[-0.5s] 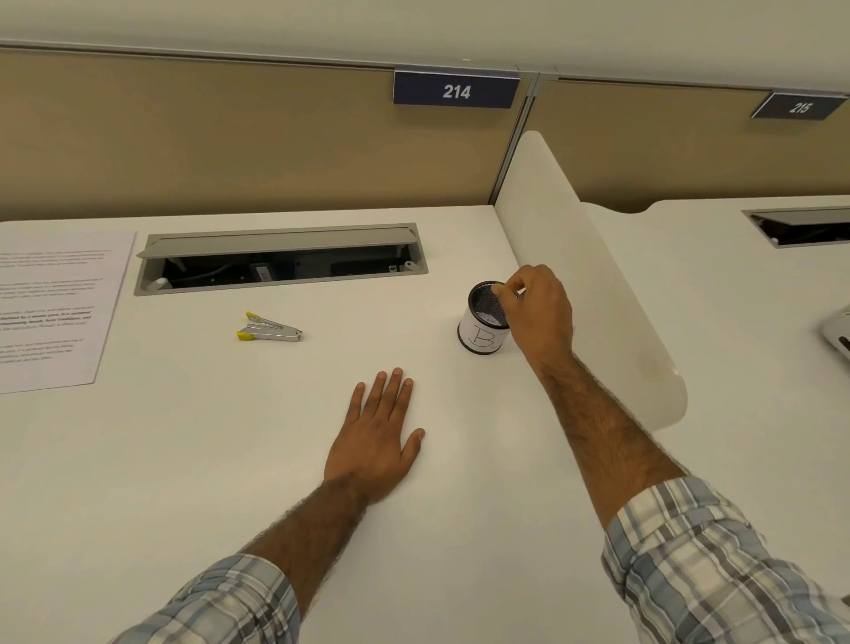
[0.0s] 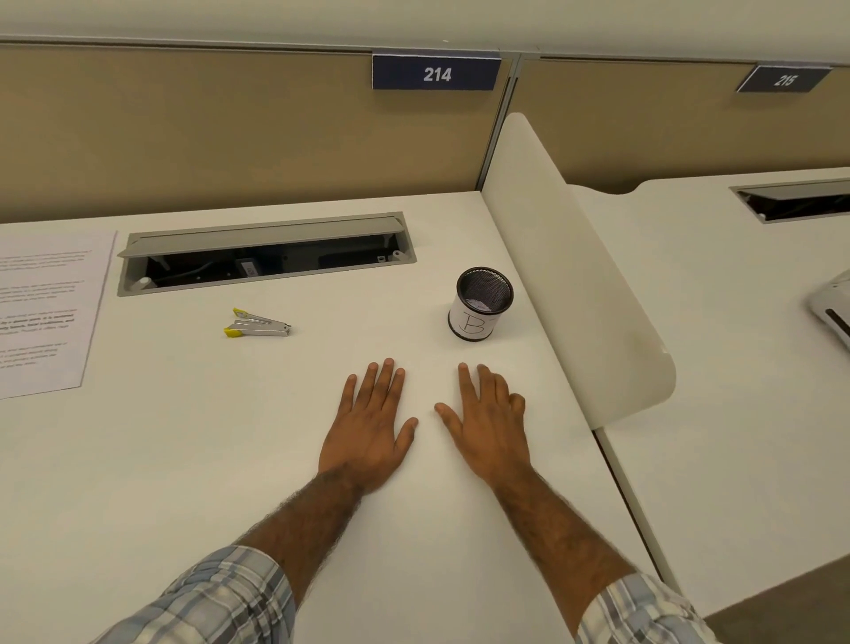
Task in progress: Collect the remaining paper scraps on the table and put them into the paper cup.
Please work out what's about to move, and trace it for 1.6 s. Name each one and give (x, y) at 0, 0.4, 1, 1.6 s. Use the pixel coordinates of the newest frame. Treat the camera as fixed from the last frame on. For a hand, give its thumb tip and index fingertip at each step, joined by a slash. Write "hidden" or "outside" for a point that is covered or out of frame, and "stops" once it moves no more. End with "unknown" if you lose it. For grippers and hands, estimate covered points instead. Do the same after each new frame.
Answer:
right hand: (443, 403)/(468, 368) (438, 395)/(464, 364) (429, 419)/(458, 384) (470, 401)/(450, 389)

